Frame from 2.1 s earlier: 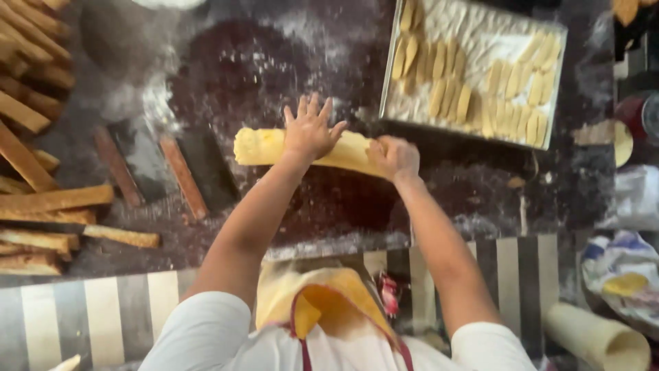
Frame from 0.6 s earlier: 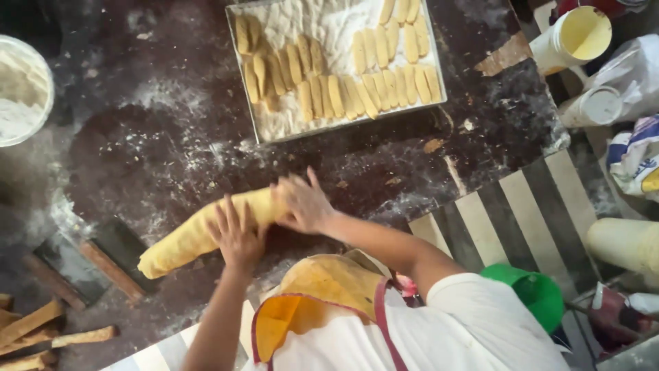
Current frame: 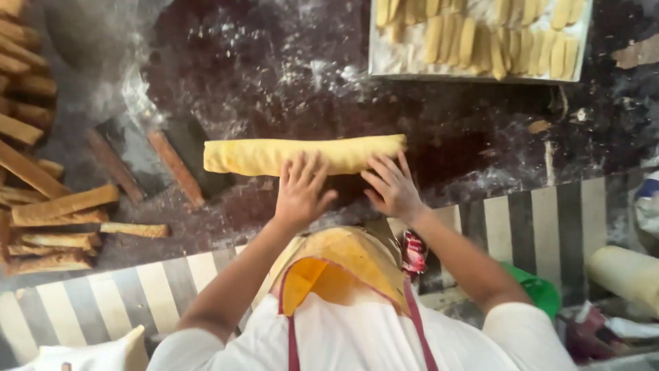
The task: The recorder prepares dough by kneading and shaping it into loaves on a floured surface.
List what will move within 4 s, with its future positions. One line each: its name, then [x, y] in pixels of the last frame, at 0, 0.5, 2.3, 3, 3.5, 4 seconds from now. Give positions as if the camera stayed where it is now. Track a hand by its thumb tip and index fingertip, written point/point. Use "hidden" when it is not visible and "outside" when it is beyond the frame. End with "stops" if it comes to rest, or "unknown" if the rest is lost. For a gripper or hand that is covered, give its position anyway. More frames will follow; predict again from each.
long yellow dough log: [304, 156] [270, 98] [268, 79] [268, 79] [268, 79] [280, 91]
left hand: [332, 190]/[323, 157] [249, 79]/[228, 42] [141, 113]/[120, 92] [132, 114]/[113, 92] [144, 133]/[130, 115] [225, 56]/[217, 37]
right hand: [363, 188]/[360, 169] [266, 80]/[285, 39] unknown

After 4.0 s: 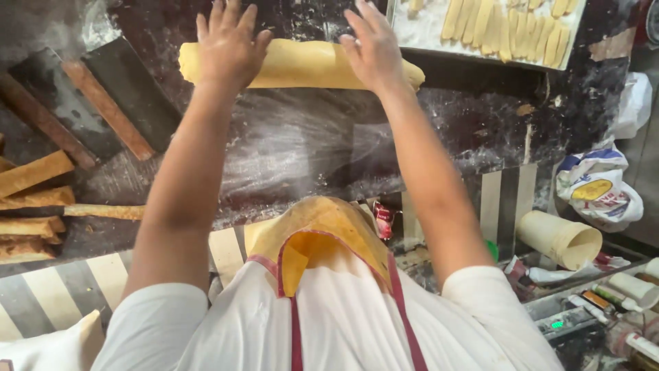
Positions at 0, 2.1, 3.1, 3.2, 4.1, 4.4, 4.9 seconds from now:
long yellow dough log: [301, 65] [301, 92] [282, 91] [293, 124] [324, 94] [332, 151] [327, 158]
left hand: [263, 34]/[252, 9] [291, 70]/[274, 64] [291, 66]/[266, 60] [313, 145]/[287, 109] [259, 62]/[235, 49] [247, 201]/[235, 176] [217, 189]/[193, 169]

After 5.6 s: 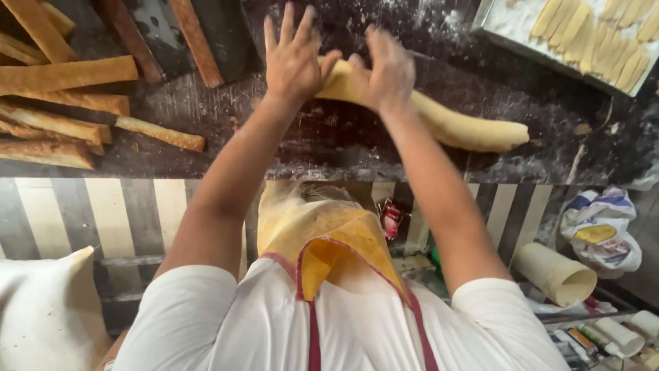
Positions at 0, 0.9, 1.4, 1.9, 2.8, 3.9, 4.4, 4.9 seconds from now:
long yellow dough log: [404, 103] [432, 62] [403, 146] [403, 70] [436, 126] [436, 139] [436, 130] [442, 75]
metal tray of dough strips: [577, 36] [577, 36] [577, 36] [577, 36] [577, 36] outside hidden hidden
left hand: [340, 58]/[315, 39] [408, 15]/[379, 3] [369, 182]/[367, 157] unknown
right hand: [351, 66]/[369, 36] [451, 38]/[476, 1] [426, 184]/[430, 159] [469, 42]/[496, 7] [489, 125]/[509, 104] [638, 36]/[586, 35] [501, 149]/[515, 125] unknown

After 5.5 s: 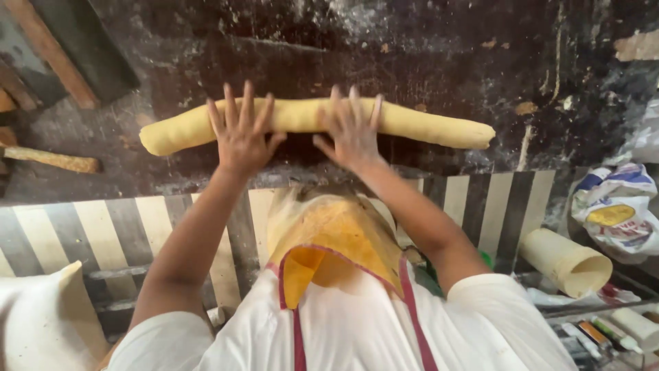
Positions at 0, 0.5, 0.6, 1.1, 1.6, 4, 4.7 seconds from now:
long yellow dough log: [314, 115] [322, 98] [323, 109] [352, 119] [337, 122] [338, 110] [308, 101]
wood-handled dark bench scraper: [74, 52] [74, 52] [74, 52] [134, 28] [267, 118] [284, 92] [316, 105]
left hand: [286, 131]/[269, 90] [252, 97]/[229, 65] [214, 106]/[198, 81] [124, 53]/[107, 44] [264, 147]/[250, 129] [274, 123]/[265, 105] [318, 146]/[300, 116]
right hand: [316, 136]/[322, 100] [332, 118]/[334, 82] [333, 137]/[332, 104] [345, 138]/[345, 97] [356, 143]/[357, 101] [318, 111]/[310, 100] [326, 122]/[323, 84]

